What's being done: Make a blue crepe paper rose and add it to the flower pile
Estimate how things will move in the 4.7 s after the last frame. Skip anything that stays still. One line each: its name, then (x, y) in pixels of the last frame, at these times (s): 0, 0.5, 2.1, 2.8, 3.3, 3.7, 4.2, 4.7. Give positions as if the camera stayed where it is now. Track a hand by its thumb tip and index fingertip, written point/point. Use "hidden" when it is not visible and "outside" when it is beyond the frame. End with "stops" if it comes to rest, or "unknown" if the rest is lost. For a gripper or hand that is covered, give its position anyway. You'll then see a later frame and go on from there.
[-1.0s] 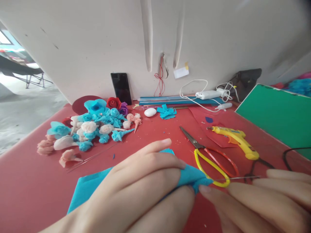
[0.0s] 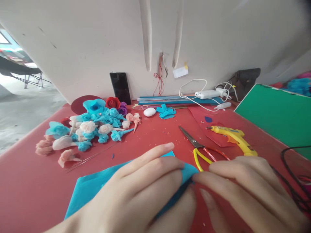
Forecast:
blue crepe paper rose: (186, 178) (180, 178) (177, 150) (167, 155) (169, 157) (168, 161) (165, 164) (163, 169)
left hand: (176, 185)/(193, 197) (176, 185)/(196, 198) (116, 134)/(138, 103) (194, 175)/(185, 185) (195, 180)/(187, 179) (200, 187)/(186, 187) (193, 185)/(193, 200) (214, 197)/(194, 218)
right hand: (215, 185)/(201, 181) (216, 187)/(208, 186) (201, 169)/(194, 168) (184, 174)/(181, 185) (183, 179)/(187, 202) (182, 186)/(193, 208) (181, 187)/(186, 211) (185, 201)/(189, 218)

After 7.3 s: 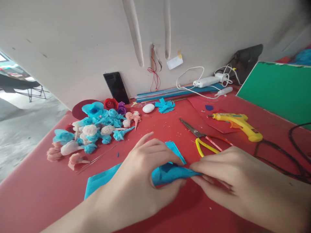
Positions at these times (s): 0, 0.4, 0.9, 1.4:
right hand: (199, 175)/(192, 180) (200, 177)/(196, 186) (200, 175)/(197, 185) (196, 163)/(196, 174)

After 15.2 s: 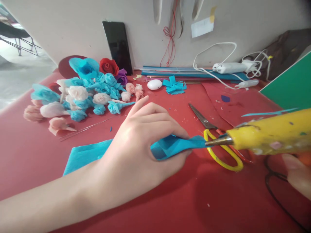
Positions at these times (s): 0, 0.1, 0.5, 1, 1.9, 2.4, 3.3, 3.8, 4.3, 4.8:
blue crepe paper rose: (176, 145) (176, 145) (176, 140) (167, 135) (175, 151) (175, 152) (173, 148) (172, 146) (178, 154) (181, 163)
left hand: (188, 147)/(187, 146) (186, 146)/(187, 146) (173, 136)/(176, 138) (167, 127)/(173, 131) (176, 146)/(194, 150) (193, 154)/(199, 152) (191, 159)/(200, 159) (192, 157)/(198, 155) (184, 148)/(191, 152) (183, 158)/(200, 160)

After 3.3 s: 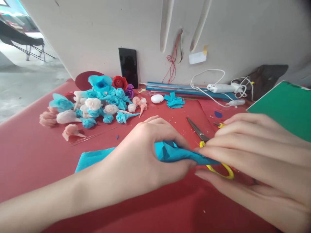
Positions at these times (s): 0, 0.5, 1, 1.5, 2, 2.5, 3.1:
blue crepe paper rose: (178, 153) (177, 152) (182, 158) (184, 165) (177, 151) (173, 146) (179, 158)
left hand: (190, 162)/(197, 162) (191, 161)/(195, 159) (186, 154)/(190, 157) (185, 161)/(196, 162) (181, 151)/(186, 151) (178, 147)/(181, 151) (183, 155)/(192, 156)
right hand: (206, 159)/(206, 161) (193, 165)/(197, 162) (233, 140)/(218, 145) (201, 164)/(201, 166) (196, 167)/(192, 160) (221, 129)/(225, 141) (188, 166)/(188, 168)

